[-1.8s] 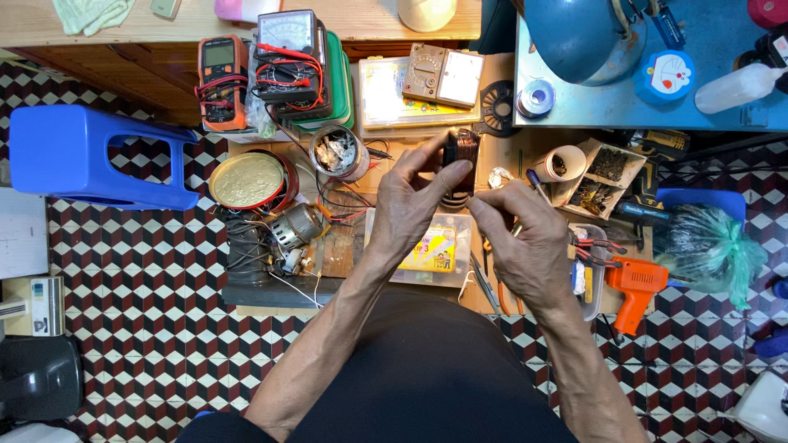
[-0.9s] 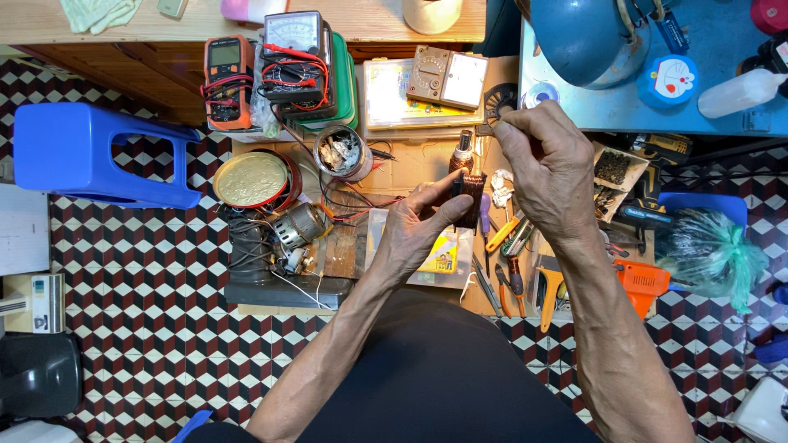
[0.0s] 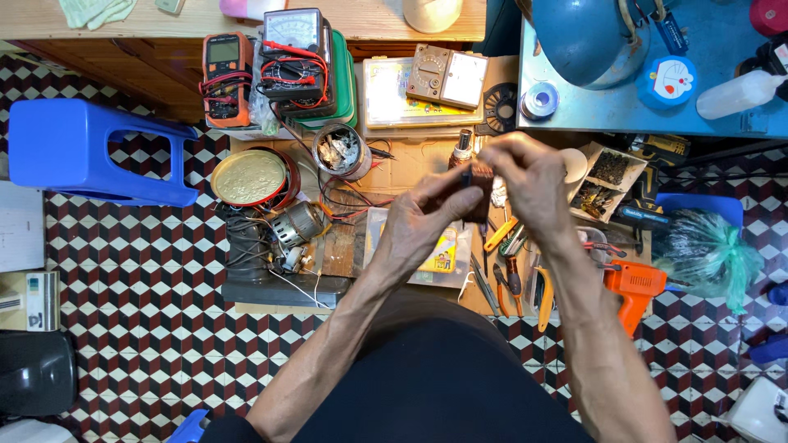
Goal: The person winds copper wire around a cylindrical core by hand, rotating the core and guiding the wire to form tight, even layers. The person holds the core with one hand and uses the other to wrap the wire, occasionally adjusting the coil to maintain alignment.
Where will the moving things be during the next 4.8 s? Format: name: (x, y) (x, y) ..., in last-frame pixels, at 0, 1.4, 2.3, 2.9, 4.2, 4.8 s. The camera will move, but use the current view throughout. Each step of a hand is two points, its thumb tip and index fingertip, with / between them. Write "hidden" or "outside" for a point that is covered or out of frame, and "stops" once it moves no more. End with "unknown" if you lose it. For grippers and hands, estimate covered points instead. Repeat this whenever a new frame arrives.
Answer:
black core wound with copper wire: (478, 192) (478, 162) (481, 187) (475, 152) (482, 155) (477, 186)
left hand: (470, 199)/(472, 166) (479, 170)/(469, 133) (472, 193)/(474, 163) (466, 157)/(465, 128) (476, 162)/(468, 129) (473, 192)/(471, 158)
right hand: (487, 152)/(484, 155) (498, 188)/(499, 191) (491, 136)/(496, 132) (475, 190)/(474, 200) (477, 203)/(478, 206) (502, 154)/(505, 159)

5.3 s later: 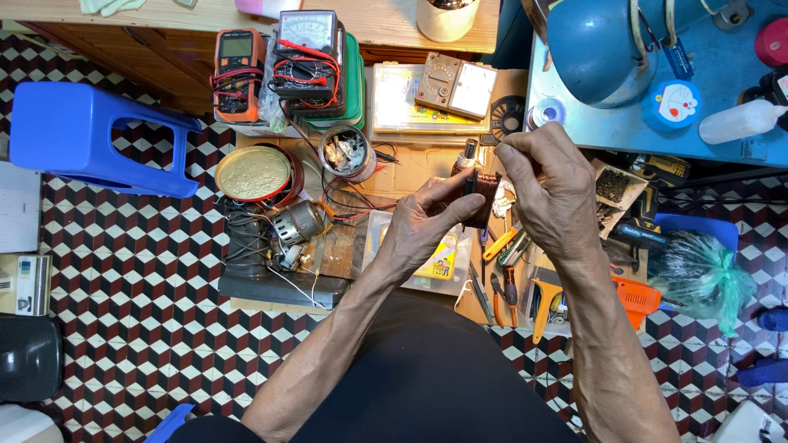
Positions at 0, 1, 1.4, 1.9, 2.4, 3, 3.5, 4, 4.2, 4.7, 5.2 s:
black core wound with copper wire: (481, 199) (482, 168) (485, 168) (482, 167) (482, 172) (470, 222) (470, 231) (483, 212) (487, 207) (500, 206) (498, 180)
left hand: (473, 205)/(474, 173) (478, 171)/(474, 139) (482, 173)/(477, 141) (479, 172)/(472, 141) (481, 179)/(473, 144) (465, 228)/(465, 193) (462, 233)/(472, 203) (476, 217)/(482, 179) (479, 213)/(486, 173) (492, 214)/(497, 178) (490, 182)/(495, 144)
right hand: (501, 151)/(503, 150) (474, 225)/(472, 218) (478, 227)/(477, 220) (477, 227)/(475, 222) (485, 222)/(482, 219) (496, 176)/(501, 172) (493, 169)/(500, 163) (508, 144)/(511, 142) (510, 143)/(514, 142) (526, 134)/(528, 132) (507, 188)/(493, 193)

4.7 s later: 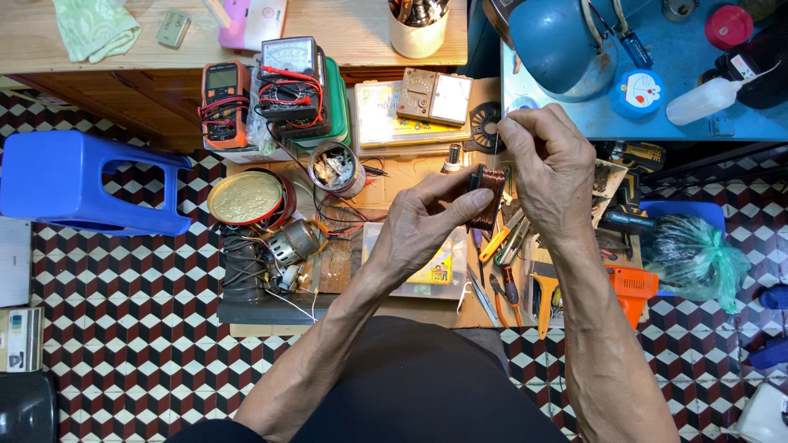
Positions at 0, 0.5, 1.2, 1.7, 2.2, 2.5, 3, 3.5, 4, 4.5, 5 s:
black core wound with copper wire: (488, 197) (482, 172) (481, 163) (470, 165) (473, 164) (474, 165) (461, 193) (466, 207) (467, 211) (470, 211) (464, 183)
left hand: (481, 204)/(482, 172) (475, 173)/(475, 140) (475, 167)/(471, 134) (466, 169)/(460, 138) (471, 171)/(464, 139) (473, 172)/(465, 140) (458, 201)/(451, 172) (460, 211)/(460, 182) (459, 216)/(456, 185) (463, 219)/(460, 186) (459, 183)/(457, 159)
right hand: (503, 126)/(505, 125) (493, 182)/(480, 189) (476, 213)/(474, 216) (469, 214)/(468, 213) (470, 211)/(470, 216) (473, 210)/(470, 212) (501, 174)/(500, 184) (483, 155)/(485, 154) (478, 157)/(481, 158) (474, 177)/(467, 178) (461, 224)/(461, 227)

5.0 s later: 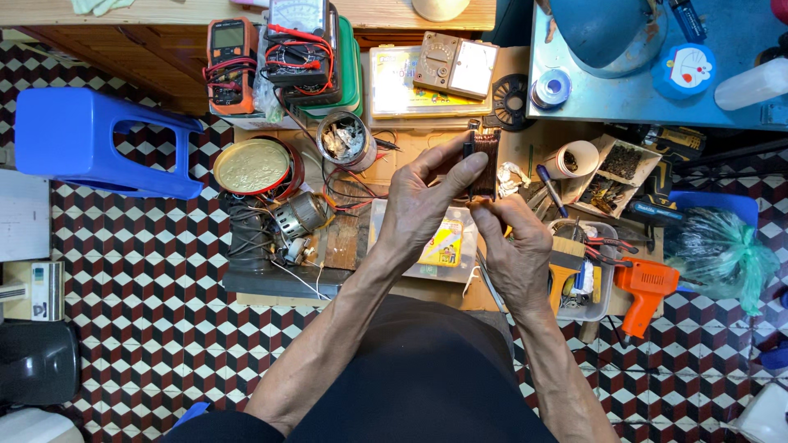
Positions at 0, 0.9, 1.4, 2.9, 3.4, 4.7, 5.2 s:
black core wound with copper wire: (481, 165) (485, 162) (476, 185) (470, 166) (482, 156) (472, 147) (475, 146)
left hand: (476, 165)/(475, 137) (478, 166)/(475, 135) (470, 191)/(467, 158) (463, 162)/(467, 143) (474, 157)/(469, 126) (467, 149)/(460, 122) (469, 147)/(465, 119)
right hand: (474, 209)/(475, 211) (479, 208)/(481, 209) (502, 172)/(504, 171) (469, 207)/(470, 205) (477, 202)/(478, 202) (468, 205)/(467, 201) (470, 205)/(470, 204)

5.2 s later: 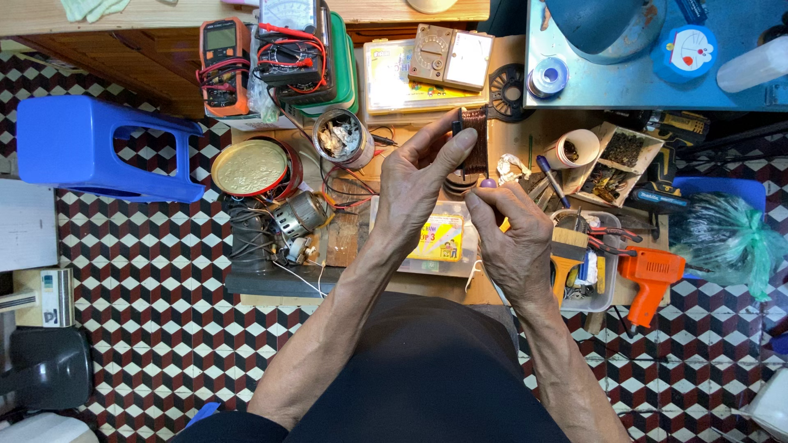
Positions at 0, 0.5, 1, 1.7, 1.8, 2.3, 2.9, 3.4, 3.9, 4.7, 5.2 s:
black core wound with copper wire: (472, 140) (477, 159) (478, 196) (479, 197) (477, 197) (471, 171) (472, 162) (476, 158) (474, 197) (478, 201) (467, 170)
left hand: (465, 142)/(461, 112) (473, 165)/(468, 134) (466, 198)/(470, 170) (470, 199)/(472, 170) (468, 199)/(471, 171) (462, 171)/(463, 149) (468, 159)/(470, 137) (474, 165)/(469, 135) (464, 202)/(467, 172) (468, 206)/(471, 174) (461, 170)/(462, 148)
right hand: (469, 200)/(469, 199) (490, 185)/(491, 186) (488, 146)/(491, 138) (491, 145)/(498, 142) (492, 146)/(497, 144) (483, 197)/(477, 190) (470, 210)/(473, 206) (478, 209)/(476, 207) (494, 146)/(496, 148) (491, 144)/(493, 147) (467, 218)/(464, 211)

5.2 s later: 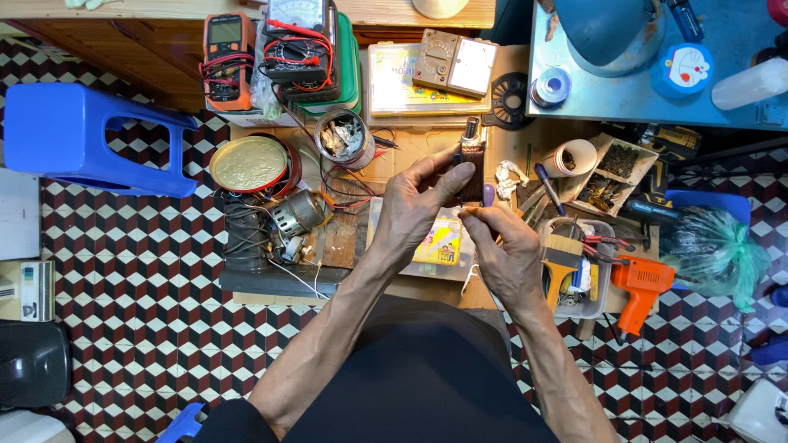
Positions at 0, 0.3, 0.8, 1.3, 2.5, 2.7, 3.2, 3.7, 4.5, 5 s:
black core wound with copper wire: (470, 174) (478, 171) (479, 168) (469, 195) (472, 198) (464, 175) (470, 169) (477, 160) (479, 188) (485, 198)
left hand: (465, 173)/(465, 152) (472, 172)/(470, 147) (472, 171)/(472, 140) (462, 199)/(464, 169) (463, 202)/(467, 171) (456, 174)/(456, 152) (462, 170)/(463, 146) (468, 160)/(465, 129) (470, 188)/(475, 160) (478, 196)/(480, 174)
right hand: (468, 221)/(465, 214) (470, 218)/(470, 217) (472, 215)/(472, 214) (507, 170)/(508, 173) (485, 164)/(478, 165) (471, 197)/(458, 188) (467, 213)/(463, 210) (473, 203)/(473, 205) (493, 175)/(496, 167) (499, 161)/(504, 151)

